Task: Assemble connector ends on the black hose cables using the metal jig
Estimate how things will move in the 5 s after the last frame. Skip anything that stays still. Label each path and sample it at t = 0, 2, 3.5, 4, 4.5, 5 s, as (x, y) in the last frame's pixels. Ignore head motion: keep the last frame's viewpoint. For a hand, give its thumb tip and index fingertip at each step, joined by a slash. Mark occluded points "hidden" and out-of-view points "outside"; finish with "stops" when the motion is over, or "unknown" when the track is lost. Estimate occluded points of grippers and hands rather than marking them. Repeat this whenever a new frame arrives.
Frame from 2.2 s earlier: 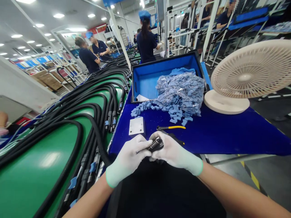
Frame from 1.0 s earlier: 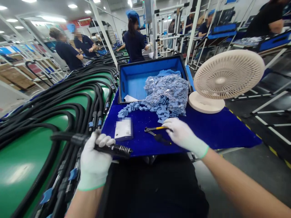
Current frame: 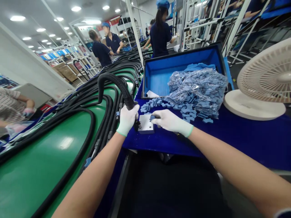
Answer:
black hose with spring connector: hidden (113, 123) (114, 123) (117, 121) stops
left hand: (139, 105)/(137, 105) (117, 153)/(121, 144) (145, 132)/(146, 129) (149, 124)/(154, 118) (159, 122)/(157, 115) (154, 120)/(155, 116)
right hand: (153, 121)/(153, 120) (126, 172)/(121, 151) (162, 150)/(150, 140) (164, 141)/(161, 133) (166, 141)/(167, 138) (167, 149)/(163, 131)

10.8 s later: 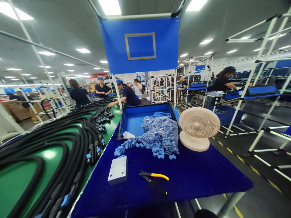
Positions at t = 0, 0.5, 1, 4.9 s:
beige desk fan: (198, 127) (198, 127) (198, 127) (184, 123)

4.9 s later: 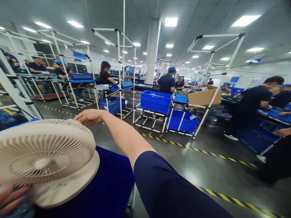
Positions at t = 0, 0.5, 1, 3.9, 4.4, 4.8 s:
beige desk fan: (45, 162) (50, 162) (54, 163) hidden hidden (72, 154)
right hand: (76, 125)/(72, 124) (74, 126)/(67, 125) (72, 129)/(67, 128) unknown

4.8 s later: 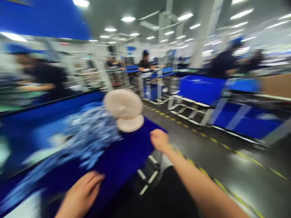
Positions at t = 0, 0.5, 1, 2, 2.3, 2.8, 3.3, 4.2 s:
clear bag of blue clips: (91, 127) (91, 127) (91, 127) (91, 127) (91, 127) (91, 127) (87, 135) (76, 144)

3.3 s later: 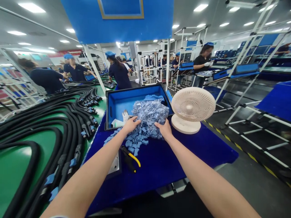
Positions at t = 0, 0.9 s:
clear bag of blue clips: (150, 117) (144, 122)
left hand: (140, 120)/(137, 117) (131, 125)/(128, 123)

